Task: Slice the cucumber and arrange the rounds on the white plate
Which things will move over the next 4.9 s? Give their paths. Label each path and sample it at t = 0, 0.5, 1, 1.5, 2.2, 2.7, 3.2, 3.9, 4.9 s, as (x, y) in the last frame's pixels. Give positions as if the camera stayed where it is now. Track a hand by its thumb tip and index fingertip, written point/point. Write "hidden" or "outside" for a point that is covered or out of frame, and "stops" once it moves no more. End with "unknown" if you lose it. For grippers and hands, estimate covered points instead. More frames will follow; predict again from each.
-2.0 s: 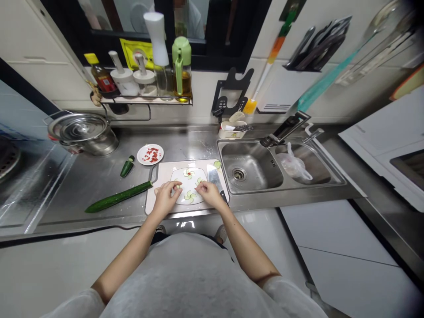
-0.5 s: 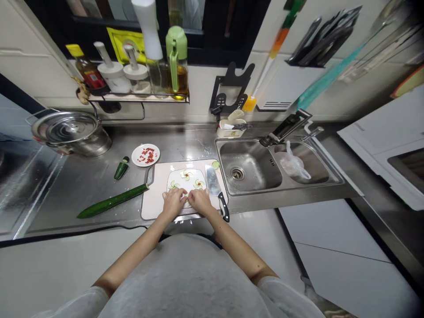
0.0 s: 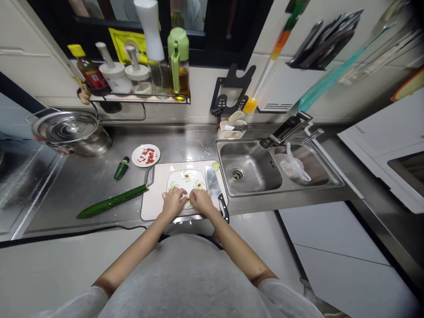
left hand: (186, 197)/(187, 195) (187, 197)/(187, 195) (174, 182)/(175, 181) (149, 161)/(149, 160) (151, 159)/(153, 162) unknown
right hand: (191, 196)/(191, 197) (191, 197)/(191, 199) (198, 191)/(195, 190) (201, 188)/(196, 189) (206, 183)/(201, 183) (203, 182)/(199, 184) (193, 178)/(190, 179) (165, 159)/(163, 162) (174, 161)/(173, 164)

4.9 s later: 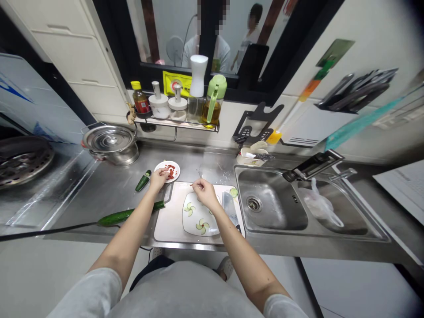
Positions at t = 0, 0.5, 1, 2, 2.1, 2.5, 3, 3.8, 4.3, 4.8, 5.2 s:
left hand: (171, 172)/(169, 170) (185, 195)/(184, 195) (190, 201)/(188, 202) (187, 207)/(187, 209) (188, 207)/(187, 209) (188, 206)/(186, 209) (188, 206)/(186, 209) stops
right hand: (195, 185)/(193, 187) (198, 198)/(196, 199) (194, 202)/(193, 203) (193, 207)/(191, 209) (192, 207)/(192, 209) (192, 206)/(191, 208) (192, 207)/(191, 208) (191, 205)/(191, 208) (192, 205)/(192, 207) (192, 213)/(192, 215) (190, 215)/(190, 218)

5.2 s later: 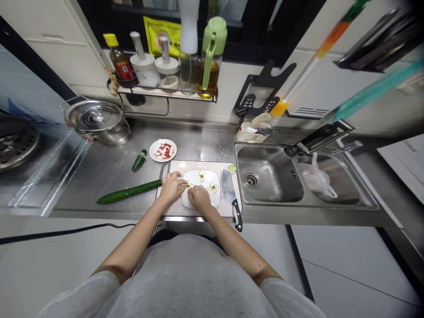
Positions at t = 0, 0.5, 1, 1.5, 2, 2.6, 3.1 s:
white square plate: (201, 188) (201, 188) (201, 188) (201, 191) (206, 194) (218, 202) (304, 315)
left hand: (185, 185)/(187, 184) (181, 182)/(181, 177) (179, 193)/(178, 187) (181, 196)/(182, 189) (186, 204)/(182, 190) (199, 212)/(193, 196) (216, 224)/(215, 215)
right hand: (189, 191)/(190, 194) (202, 185)/(199, 183) (221, 195)/(220, 192) (220, 198)/(219, 195) (225, 202)/(226, 200) (235, 200)/(231, 198) (324, 308)/(316, 300)

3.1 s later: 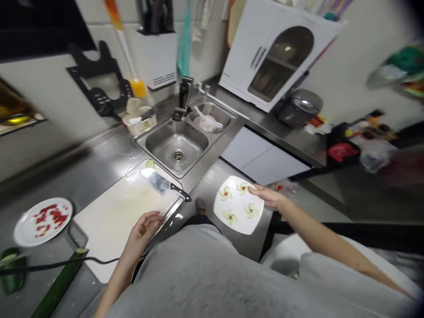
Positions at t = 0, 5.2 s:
white square plate: (238, 205) (271, 188)
left hand: (159, 221)/(158, 213) (149, 213)/(151, 210)
right hand: (245, 189)/(242, 190) (267, 174)/(270, 175)

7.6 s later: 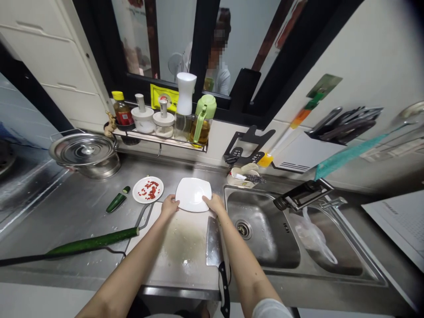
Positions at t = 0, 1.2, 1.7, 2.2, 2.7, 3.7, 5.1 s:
long cucumber: (93, 243) (93, 243) (93, 243) (92, 242) (93, 240) (142, 245) (148, 247)
left hand: (179, 201)/(178, 197) (180, 199)/(176, 193) (151, 221)/(153, 214) (118, 241)/(120, 226) (116, 240)/(123, 228) (162, 251)/(167, 237) (166, 252)/(169, 238)
right hand: (203, 197)/(208, 197) (202, 197)/(210, 195) (217, 223)/(219, 221) (221, 259)/(223, 258) (217, 265)/(222, 264) (216, 266)/(221, 261) (214, 262)/(218, 260)

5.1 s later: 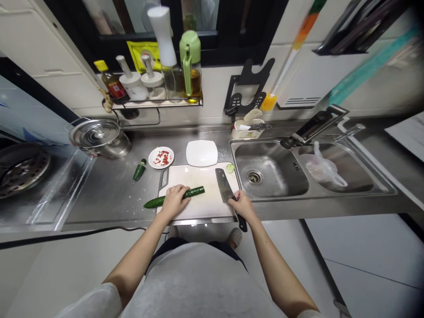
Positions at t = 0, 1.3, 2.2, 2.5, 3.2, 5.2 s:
long cucumber: (174, 196) (168, 203) stops
black-handled kitchen knife: (228, 193) (218, 186) (203, 191) (203, 191) (201, 192) (198, 187)
right hand: (230, 198)/(233, 197) (223, 193)/(223, 195) (209, 201)/(208, 201) (209, 203)/(208, 204) (210, 208)/(206, 206) (204, 199)/(201, 198)

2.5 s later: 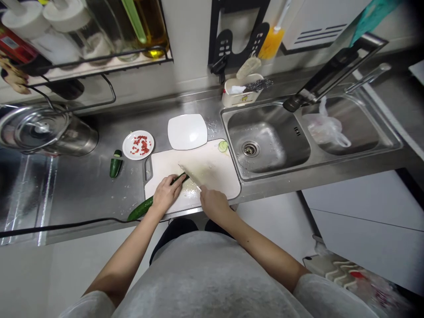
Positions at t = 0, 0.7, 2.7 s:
right hand: (203, 194)/(202, 193) (205, 198)/(200, 195) (197, 188)/(194, 186)

